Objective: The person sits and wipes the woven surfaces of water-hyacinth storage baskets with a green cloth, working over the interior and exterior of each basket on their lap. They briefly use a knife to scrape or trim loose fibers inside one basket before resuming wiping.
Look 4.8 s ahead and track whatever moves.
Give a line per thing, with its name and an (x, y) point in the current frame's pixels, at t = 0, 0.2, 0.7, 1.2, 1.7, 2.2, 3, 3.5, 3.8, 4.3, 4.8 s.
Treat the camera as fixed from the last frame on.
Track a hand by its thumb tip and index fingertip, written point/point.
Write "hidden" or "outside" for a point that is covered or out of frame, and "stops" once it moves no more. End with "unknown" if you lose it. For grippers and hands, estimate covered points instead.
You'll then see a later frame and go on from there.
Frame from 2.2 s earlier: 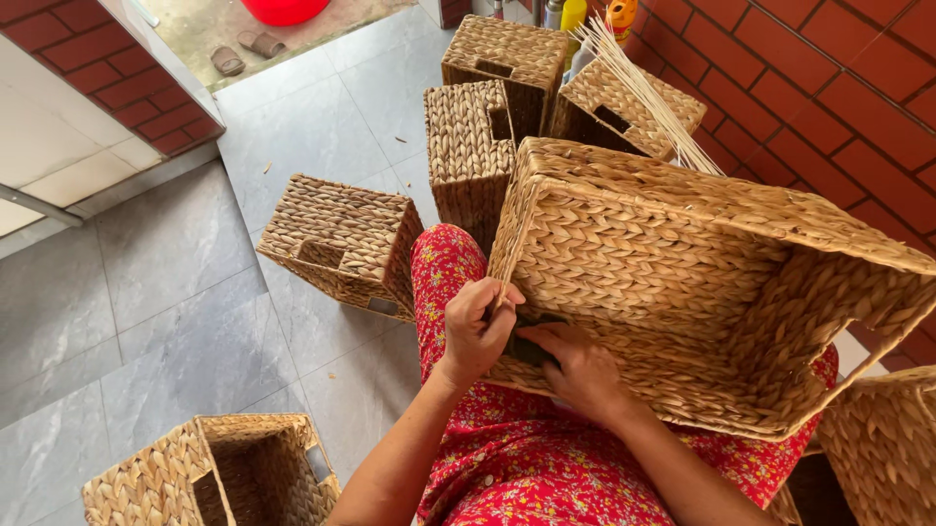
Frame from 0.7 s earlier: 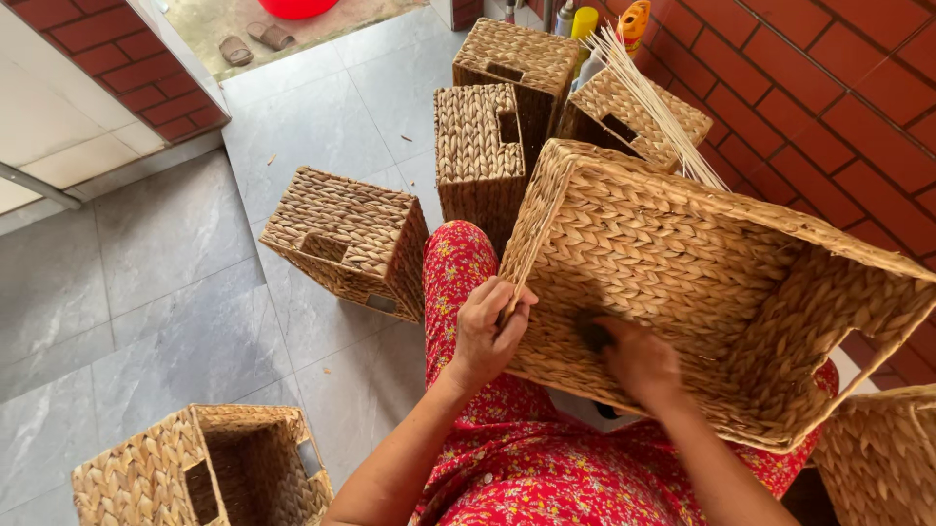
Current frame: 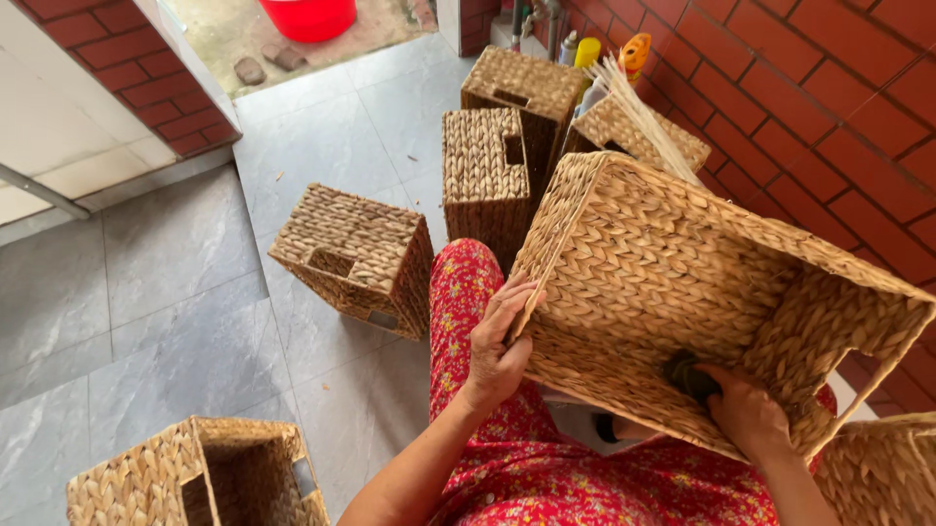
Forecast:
large woven water-hyacinth basket: (709, 304) (715, 274) (737, 255) (709, 258) (692, 258) (725, 247) (715, 258) (695, 261) (701, 261) (696, 259) (689, 258)
green cloth: (690, 376) (679, 364) (686, 338) (646, 363) (641, 354) (637, 346) (617, 351) (647, 351) (591, 356) (648, 353) (617, 361)
left hand: (521, 335)/(541, 289) (533, 302)/(559, 251) (664, 193)/(747, 173) (592, 216)/(596, 158) (563, 337)/(555, 275) (582, 347)/(598, 291) (571, 341)/(578, 282) (563, 342)/(565, 284) (564, 343)/(567, 284) (559, 341)/(561, 282) (558, 340)/(559, 284)
right hand: (711, 397)/(701, 361) (697, 391)/(695, 355) (695, 373)/(706, 335) (647, 384)/(656, 352) (570, 376)/(573, 353) (655, 364)/(656, 337) (629, 375)/(627, 344) (664, 374)/(647, 342) (605, 372)/(600, 347) (667, 369)/(658, 342) (552, 378)/(554, 358)

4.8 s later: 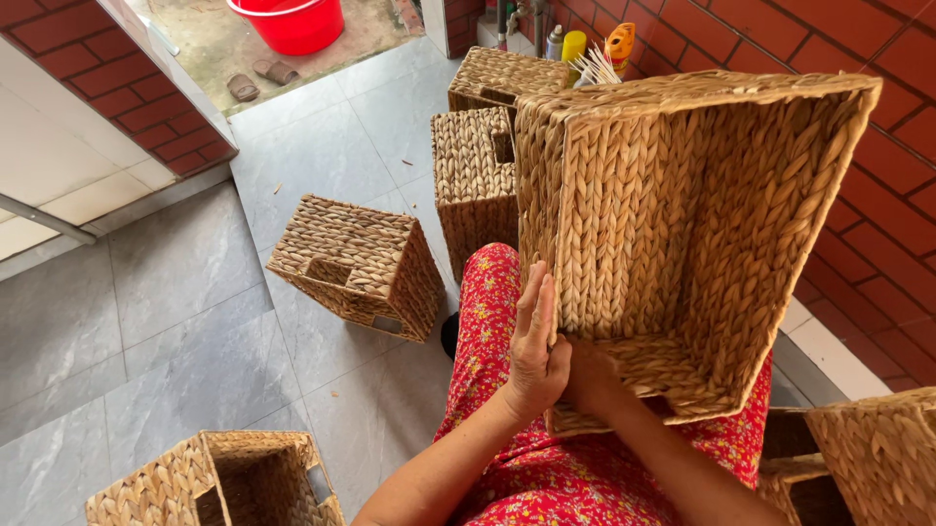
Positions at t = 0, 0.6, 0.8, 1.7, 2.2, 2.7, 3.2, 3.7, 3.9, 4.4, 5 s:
large woven water-hyacinth basket: (677, 245) (683, 246) (677, 246) (677, 247) (671, 246) (672, 244) (667, 245) (726, 211) (727, 220) (674, 297) (673, 295)
green cloth: (620, 352) (582, 364) (578, 371) (628, 342) (579, 365) (578, 368) (603, 354) (623, 364) (622, 371) (647, 361) (615, 352)
left hand: (554, 335)/(549, 279) (557, 337)/(552, 281) (553, 338)/(546, 280) (551, 334)/(546, 278) (551, 334)/(541, 276) (554, 332)/(543, 271) (555, 330)/(539, 276) (608, 227)/(660, 154) (636, 205)/(725, 149) (647, 257)/(698, 247) (511, 259)/(512, 196)
right hand: (554, 372)/(555, 352) (588, 370)/(586, 349) (577, 376)/(572, 353) (623, 362)/(636, 326) (585, 381)/(579, 349) (582, 371)/(580, 350) (617, 363)/(614, 335) (647, 365)/(646, 332) (651, 376)/(651, 340) (647, 375)/(646, 351) (613, 364)/(616, 338)

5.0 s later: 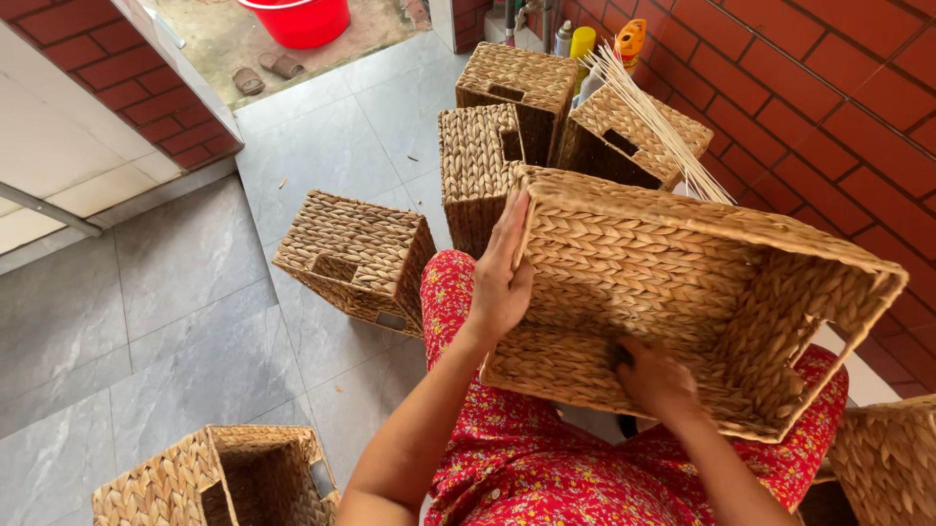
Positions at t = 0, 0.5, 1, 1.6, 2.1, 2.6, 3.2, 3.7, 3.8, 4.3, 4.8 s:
green cloth: (620, 354) (609, 339) (601, 333) (681, 351) (580, 333) (680, 347) (523, 350) (670, 357) (623, 346) (614, 338) (582, 338)
left hand: (519, 260)/(521, 197) (511, 282)/(512, 220) (515, 279)/(515, 223) (512, 281)/(512, 221) (514, 283)/(514, 222) (518, 277)/(514, 221) (514, 278)/(514, 219) (522, 278)/(520, 224) (521, 280)/(520, 224) (507, 292)/(509, 229) (509, 295)/(512, 231)
right hand: (619, 366)/(621, 339) (630, 356)/(625, 327) (607, 350)/(611, 323) (675, 356)/(693, 329) (576, 347)/(587, 326) (680, 364)/(689, 333) (528, 364)/(526, 332) (671, 375)/(681, 345) (626, 365)/(634, 336) (638, 364)/(637, 329) (582, 361)/(587, 327)

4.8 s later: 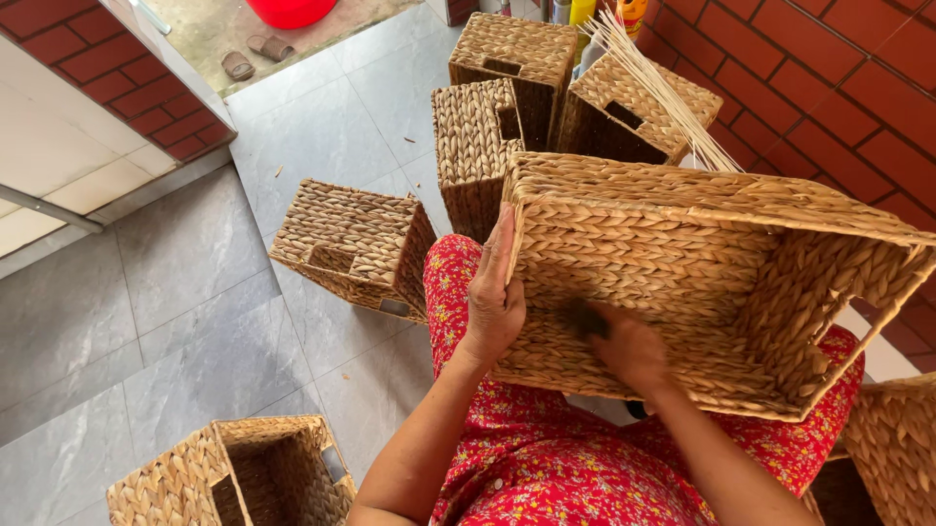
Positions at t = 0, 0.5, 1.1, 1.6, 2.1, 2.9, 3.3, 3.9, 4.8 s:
green cloth: (585, 319) (673, 335) (527, 326) (690, 330) (541, 342) (531, 327) (666, 326) (525, 337) (533, 321)
right hand: (586, 342)/(591, 307) (686, 354)/(690, 318) (536, 341)/(531, 304) (694, 345)/(714, 322) (560, 360)/(549, 319) (540, 336)/(529, 301) (688, 341)/(676, 308) (540, 353)/(530, 317) (545, 335)/(534, 300)

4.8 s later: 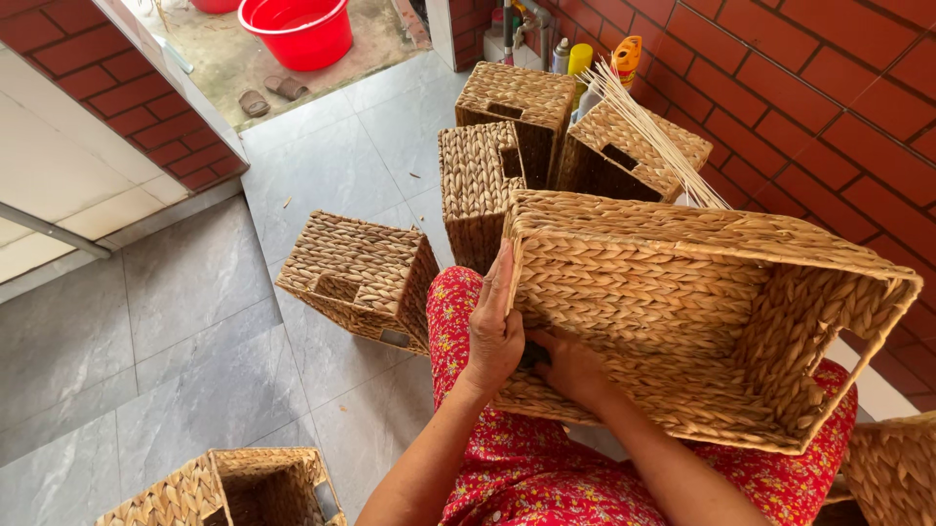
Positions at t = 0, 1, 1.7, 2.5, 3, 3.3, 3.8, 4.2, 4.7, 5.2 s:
large woven water-hyacinth basket: (695, 319) (687, 323) (686, 324) (665, 327) (668, 283) (647, 242) (659, 259) (627, 256) (665, 259) (672, 265)
green cloth: (532, 355) (546, 362) (531, 364) (685, 371) (637, 366) (648, 353) (620, 388) (609, 388) (633, 350) (557, 366)
left hand: (505, 310)/(507, 247) (505, 307)/(506, 247) (504, 306)/(507, 246) (502, 317)/(500, 265) (501, 230)/(555, 153) (582, 132)/(743, 65) (647, 158)/(736, 110) (522, 258)/(483, 191) (526, 278)/(499, 215) (532, 279)/(506, 217)
right hand: (544, 369)/(533, 334) (572, 379)/(561, 344) (551, 376)/(543, 340) (702, 392)/(704, 354) (653, 387)/(651, 342) (659, 392)/(661, 340) (639, 416)/(637, 368) (620, 407)/(619, 364) (650, 368)/(646, 345) (568, 384)/(558, 351)

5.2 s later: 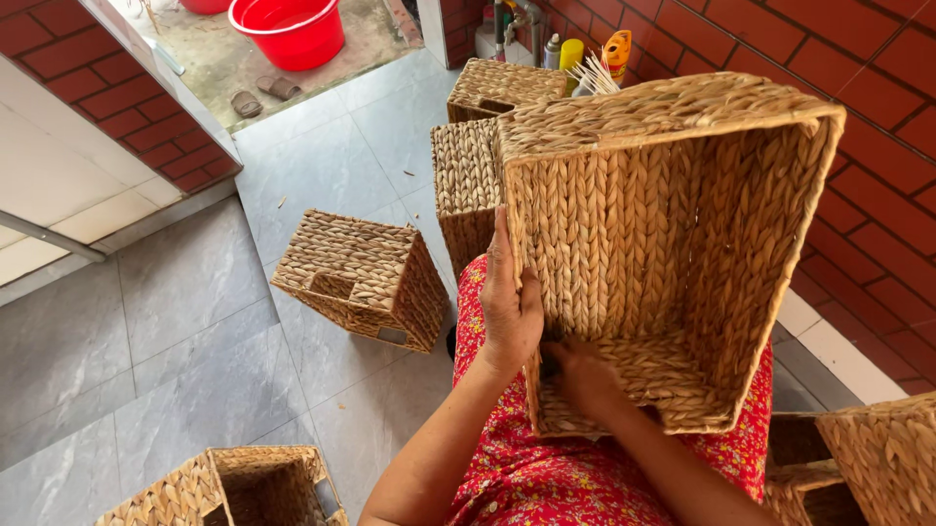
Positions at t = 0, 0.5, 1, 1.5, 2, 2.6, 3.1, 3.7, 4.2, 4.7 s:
large woven water-hyacinth basket: (658, 256) (661, 259) (654, 257) (651, 260) (657, 261) (651, 261) (643, 264) (629, 268) (681, 296) (686, 334)
green cloth: (551, 361) (600, 350) (646, 338) (554, 364) (589, 366) (643, 350) (562, 376) (567, 382) (745, 304) (589, 279)
left hand: (524, 274)/(495, 213) (526, 272)/(497, 210) (525, 271)/(494, 210) (523, 267)/(492, 207) (526, 268)/(496, 207) (527, 271)/(494, 214) (520, 257)/(483, 201) (608, 147)/(645, 109) (528, 239)/(552, 159) (506, 326)/(495, 271)
right hand: (563, 378)/(553, 346) (611, 368)/(610, 351) (662, 346)/(659, 328) (568, 379)/(558, 344) (601, 382)/(590, 348) (657, 368)/(659, 349) (576, 396)/(571, 355) (580, 402)/(571, 362) (763, 324)/(760, 280) (582, 295)/(604, 260)

